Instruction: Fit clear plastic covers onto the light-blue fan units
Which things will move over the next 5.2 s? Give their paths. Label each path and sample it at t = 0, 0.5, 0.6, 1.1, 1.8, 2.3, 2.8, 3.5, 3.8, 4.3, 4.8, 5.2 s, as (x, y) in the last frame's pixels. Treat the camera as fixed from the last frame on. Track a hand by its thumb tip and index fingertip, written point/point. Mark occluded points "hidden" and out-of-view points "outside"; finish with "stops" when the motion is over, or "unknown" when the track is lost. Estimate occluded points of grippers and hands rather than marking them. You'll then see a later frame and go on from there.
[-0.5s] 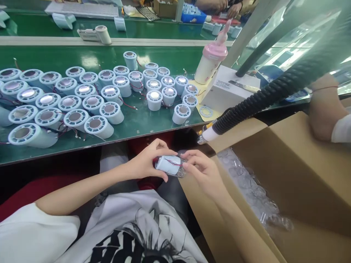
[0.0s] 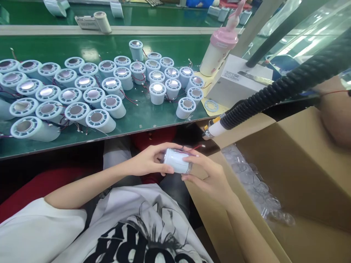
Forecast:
light-blue fan unit: (177, 161) (177, 167) (176, 168) (175, 169) (162, 182) (91, 253) hidden hidden hidden hidden hidden hidden
light-blue fan unit: (101, 121) (101, 121) (101, 121) (101, 121) (101, 121) hidden hidden (103, 127) (122, 176) (149, 172) (152, 171) (148, 187)
clear plastic cover: (180, 161) (181, 168) (182, 168) (190, 171) (197, 171) (142, 197) (108, 213) (170, 163) (156, 166) (159, 171) (156, 171) (157, 181)
left hand: (174, 171)/(183, 147) (172, 185)/(185, 151) (171, 186)/(185, 153) (166, 188)/(181, 152) (155, 201)/(166, 172) outside/(96, 229) outside (110, 130)/(101, 121) (122, 158)/(133, 162) (158, 183)/(157, 157) (153, 180)/(155, 154) (149, 205)/(158, 164)
right hand: (183, 176)/(183, 160) (185, 180)/(187, 159) (186, 179)/(188, 159) (193, 182)/(195, 162) (200, 178)/(202, 158) unknown

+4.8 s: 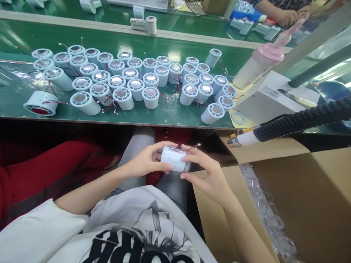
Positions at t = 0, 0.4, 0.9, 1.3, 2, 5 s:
light-blue fan unit: (174, 159) (171, 171) (162, 229) outside (157, 219) (176, 39)
light-blue fan unit: (151, 97) (151, 97) (151, 97) (151, 97) (151, 97) (168, 156)
clear plastic cover: (178, 160) (175, 171) (170, 218) (154, 244) (163, 221) (176, 41)
left hand: (174, 167)/(177, 146) (169, 186)/(182, 154) (160, 224)/(179, 182) (142, 245)/(169, 210) (153, 219)/(177, 193) (180, 138)/(179, 153)
right hand: (182, 175)/(181, 161) (182, 184)/(184, 165) (185, 209)/(184, 187) (178, 213)/(175, 202) (191, 181)/(162, 210) (189, 160)/(182, 143)

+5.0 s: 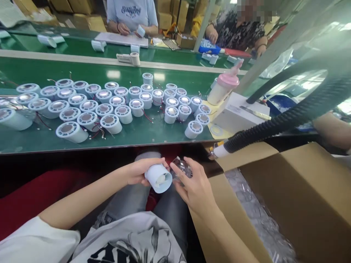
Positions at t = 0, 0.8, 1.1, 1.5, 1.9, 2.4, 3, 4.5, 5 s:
light-blue fan unit: (158, 178) (170, 183) (168, 183) (168, 186) (168, 191) (168, 194) (169, 196) hidden (153, 79)
clear plastic cover: (182, 169) (175, 181) (175, 182) (176, 186) (176, 190) (176, 192) (178, 193) hidden (153, 80)
left hand: (167, 158)/(169, 172) (170, 196)/(177, 167) (168, 195)/(175, 165) (165, 206)/(179, 169) (164, 211)/(179, 174) (162, 212)/(179, 177) (162, 211)/(179, 179) unknown
right hand: (178, 178)/(170, 163) (186, 178)/(185, 184) (177, 200)/(178, 181) (179, 200)/(181, 179) (182, 190)/(181, 178) (184, 177)/(180, 185) (183, 171)/(173, 206) (271, 227)/(273, 226) unknown

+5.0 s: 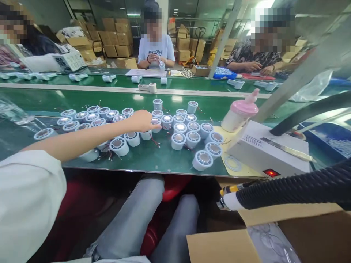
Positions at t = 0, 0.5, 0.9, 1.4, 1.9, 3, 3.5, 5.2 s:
light-blue fan unit: (145, 131) (139, 164) (157, 220) (168, 229) (163, 240) (163, 250) (164, 252) hidden
clear plastic cover: hidden outside (181, 221) (172, 234) (170, 242) (170, 251) (173, 251) hidden
left hand: (159, 127)/(147, 125) (158, 149)/(159, 153) (169, 223)/(174, 211) (166, 250)/(182, 208) (158, 262)/(182, 213) outside/(180, 224) outside/(180, 232) unknown

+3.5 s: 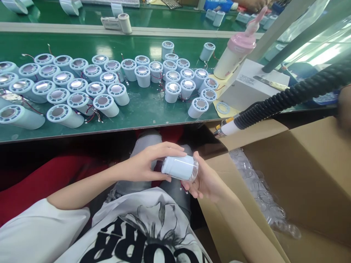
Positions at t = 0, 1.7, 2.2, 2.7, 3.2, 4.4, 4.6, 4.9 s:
light-blue fan unit: (179, 168) hidden (150, 36) stops
light-blue fan unit: (143, 76) hidden (138, 66) (152, 122) (168, 153) (180, 160) stops
clear plastic cover: (183, 169) hidden (150, 39) stops
right hand: (192, 149)/(182, 179) (268, 176)/(268, 171) unknown

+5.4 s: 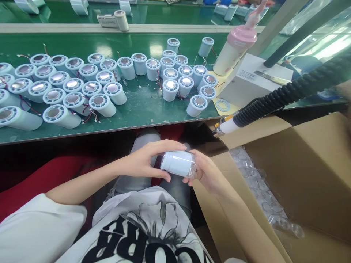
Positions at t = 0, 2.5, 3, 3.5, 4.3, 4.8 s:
light-blue fan unit: (170, 89) (164, 90) (148, 134) (158, 161) (173, 158) (175, 157)
clear plastic cover: (182, 164) (157, 32) stops
clear plastic cover: hidden hidden (178, 152) (177, 152) (177, 159) (179, 158)
left hand: (169, 182)/(186, 149) (173, 94)/(161, 90) (148, 118)/(153, 122) (164, 155)/(168, 156) (170, 171)/(180, 147) (172, 171)/(180, 141)

